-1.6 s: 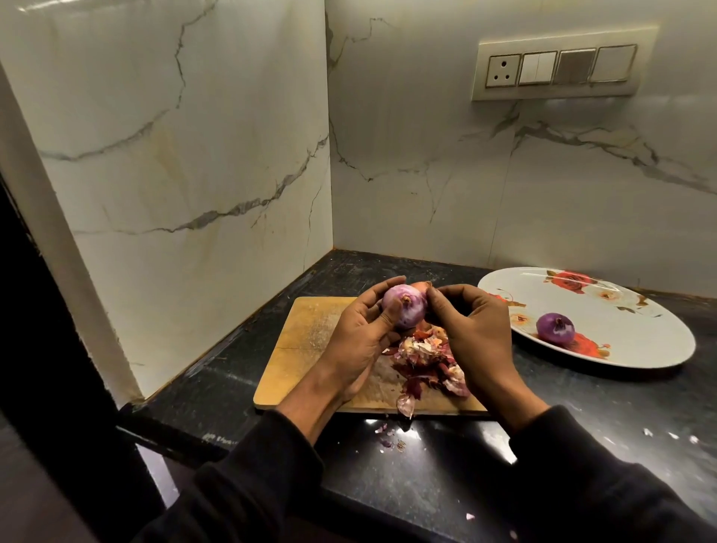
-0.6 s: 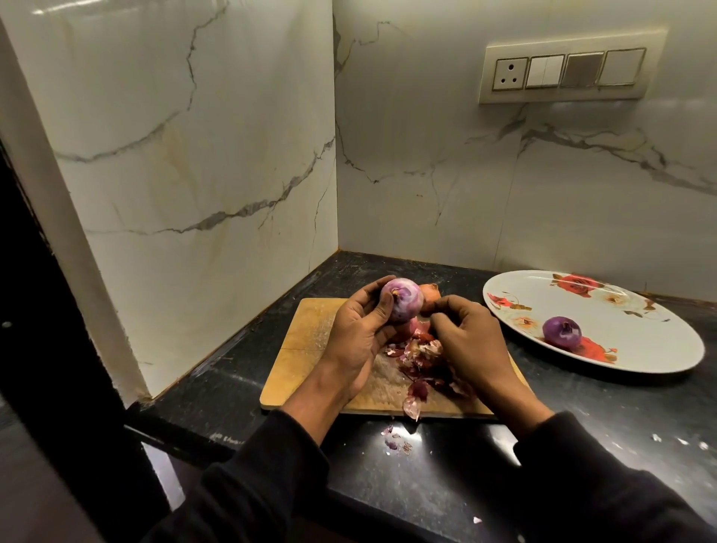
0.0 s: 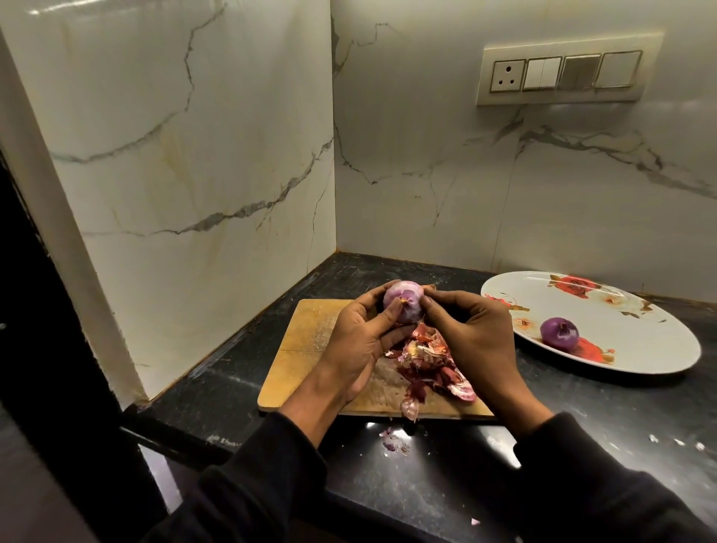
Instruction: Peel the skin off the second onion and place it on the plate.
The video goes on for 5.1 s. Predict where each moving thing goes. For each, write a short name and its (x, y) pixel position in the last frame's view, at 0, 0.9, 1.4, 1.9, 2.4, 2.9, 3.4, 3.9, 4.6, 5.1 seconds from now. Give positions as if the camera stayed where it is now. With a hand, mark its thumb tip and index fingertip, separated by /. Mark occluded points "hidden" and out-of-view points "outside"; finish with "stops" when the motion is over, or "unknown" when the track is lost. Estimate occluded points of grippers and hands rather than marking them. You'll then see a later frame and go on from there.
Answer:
left hand: (399, 304)/(402, 289) (400, 305)/(400, 289) (407, 310)/(405, 294) (401, 304)/(404, 290) (390, 299)/(400, 285) (386, 299)/(396, 289) (391, 301)/(397, 291) (397, 303)/(403, 293) (402, 308)/(399, 281) (406, 317)/(400, 285)
right hand: (422, 303)/(423, 287) (425, 303)/(424, 289) (422, 305)/(423, 301) (437, 302)/(437, 299) (443, 308)/(444, 305) (427, 298)/(423, 289) (419, 309)/(419, 301) (425, 306)/(428, 300) (439, 313)/(437, 308) (425, 301)/(423, 288)

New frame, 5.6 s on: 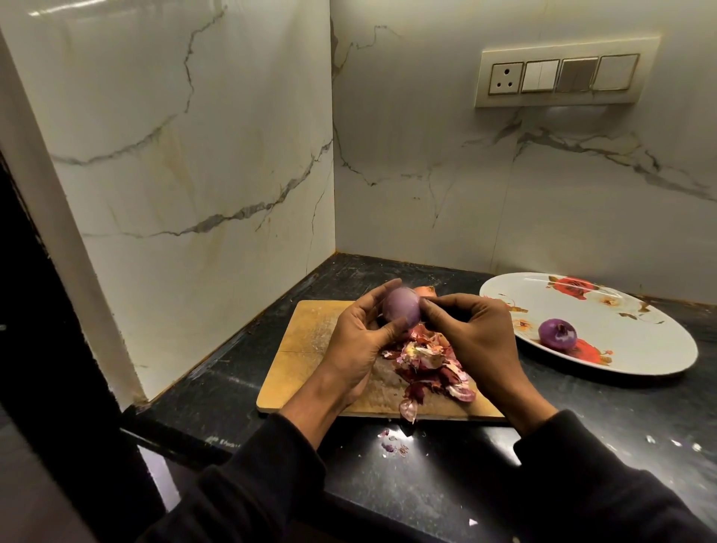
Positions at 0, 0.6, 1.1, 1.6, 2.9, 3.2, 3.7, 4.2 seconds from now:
left hand: (410, 323)/(400, 287) (411, 325)/(402, 288) (413, 332)/(406, 292) (411, 318)/(402, 286) (392, 303)/(396, 287) (396, 303)/(393, 286) (408, 314)/(401, 283) (416, 324)/(407, 290)
right hand: (423, 308)/(421, 300) (423, 305)/(420, 309) (421, 310)/(423, 318) (431, 309)/(434, 310) (414, 308)/(416, 293) (414, 310)/(418, 296) (415, 312)/(418, 302) (430, 320)/(421, 311)

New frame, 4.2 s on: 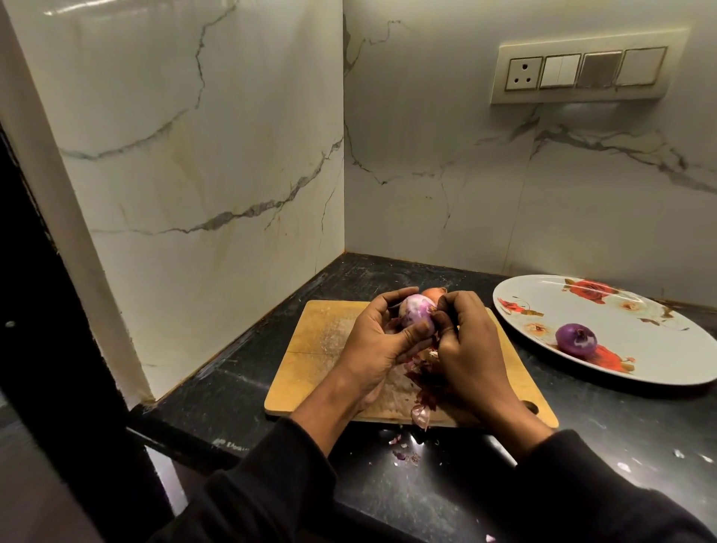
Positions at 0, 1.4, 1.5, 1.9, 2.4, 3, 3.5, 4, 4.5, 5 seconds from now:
pale purple peeled onion: (418, 313) (412, 308) (413, 310) (415, 308) (399, 307) (402, 314) (404, 319) stops
left hand: (429, 327)/(420, 292) (405, 305)/(417, 294) (408, 305)/(417, 295) (406, 302)/(421, 299) (378, 286)/(404, 293) (398, 292)/(415, 296) (401, 296)/(422, 308) (408, 298)/(425, 308) (409, 301)/(427, 304) (405, 300)/(425, 301)
right hand: (443, 323)/(434, 314) (419, 319)/(425, 304) (419, 320)/(426, 308) (432, 320)/(429, 309) (433, 310)/(428, 311) (422, 319)/(422, 301) (422, 321)/(419, 305) (419, 326)/(422, 317) (429, 312)/(426, 305) (425, 314)/(424, 297)

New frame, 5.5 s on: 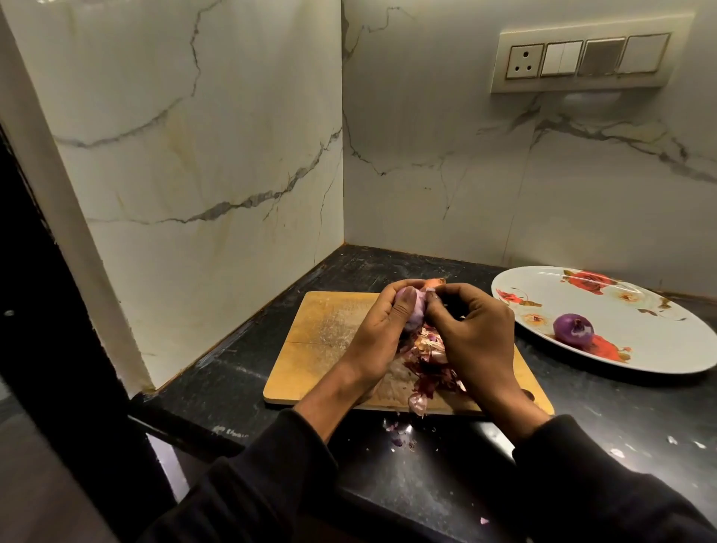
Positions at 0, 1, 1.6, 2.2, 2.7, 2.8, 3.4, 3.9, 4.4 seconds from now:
pale purple peeled onion: (411, 309) (398, 300) (401, 303) (407, 306) (396, 297) (399, 298) (408, 300) (410, 304) (412, 306)
left hand: (409, 294)/(425, 291) (386, 290)/(403, 274) (395, 288)/(409, 278) (393, 293)/(412, 283) (388, 285)/(395, 272) (390, 287)/(399, 274) (404, 288)/(412, 273) (408, 291)/(418, 279) (398, 290)/(418, 285)
right hand: (428, 295)/(428, 285) (431, 306)/(425, 290) (422, 307)/(422, 292) (439, 295)/(439, 287) (430, 306)/(425, 292) (423, 302)/(423, 288) (418, 306)/(426, 292) (415, 318)/(426, 305) (430, 315)/(421, 305)

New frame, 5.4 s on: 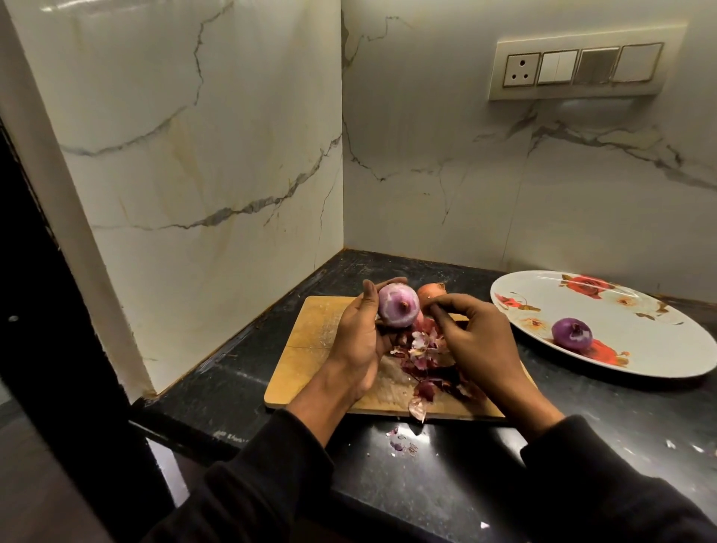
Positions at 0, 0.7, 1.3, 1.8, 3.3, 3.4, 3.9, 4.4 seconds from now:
pale purple peeled onion: (398, 305) (411, 301) (412, 312) (405, 301) (413, 300) (411, 305) (417, 317) (420, 325)
left hand: (367, 282)/(402, 289) (401, 294)/(408, 282) (396, 288)/(418, 285) (389, 284)/(407, 275) (421, 311)/(408, 272) (426, 322)/(405, 273) (432, 341)/(413, 274) (431, 347)/(429, 277)
right hand: (433, 308)/(426, 298) (428, 299)/(422, 284) (431, 310)/(432, 303) (441, 307)/(431, 300) (445, 311)/(432, 293) (445, 294)/(433, 290) (428, 304)/(426, 295) (435, 323)/(424, 307)

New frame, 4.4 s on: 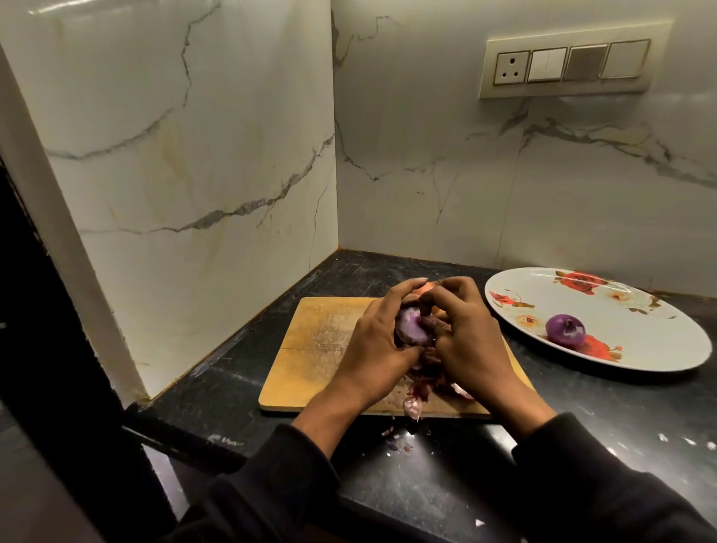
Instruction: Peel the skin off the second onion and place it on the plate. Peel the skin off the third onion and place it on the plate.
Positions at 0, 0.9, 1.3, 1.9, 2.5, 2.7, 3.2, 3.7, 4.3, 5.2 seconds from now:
pale purple peeled onion: (413, 325) (410, 313) (447, 298) (540, 284) (527, 311) stops
large unpeeled red onion: (407, 322) (407, 322) (407, 322) (407, 322) (407, 322) (407, 322) (407, 322) (388, 315) (398, 301) (376, 305)
left hand: (425, 346)/(422, 276) (425, 335)/(409, 284) (460, 317)/(453, 276) (551, 297)/(539, 270) (541, 320)/(528, 295) (536, 310)/(527, 288) (461, 291)/(461, 268) (397, 322)/(389, 291) (417, 309)/(410, 276) (385, 278)/(394, 288)
right hand: (429, 322)/(418, 307) (421, 308)/(420, 293) (464, 288)/(462, 276) (554, 288)/(556, 266) (545, 317)/(537, 294) (542, 304)/(535, 286) (468, 294)/(459, 269) (401, 314)/(397, 291) (417, 288)/(416, 283) (393, 304)/(406, 328)

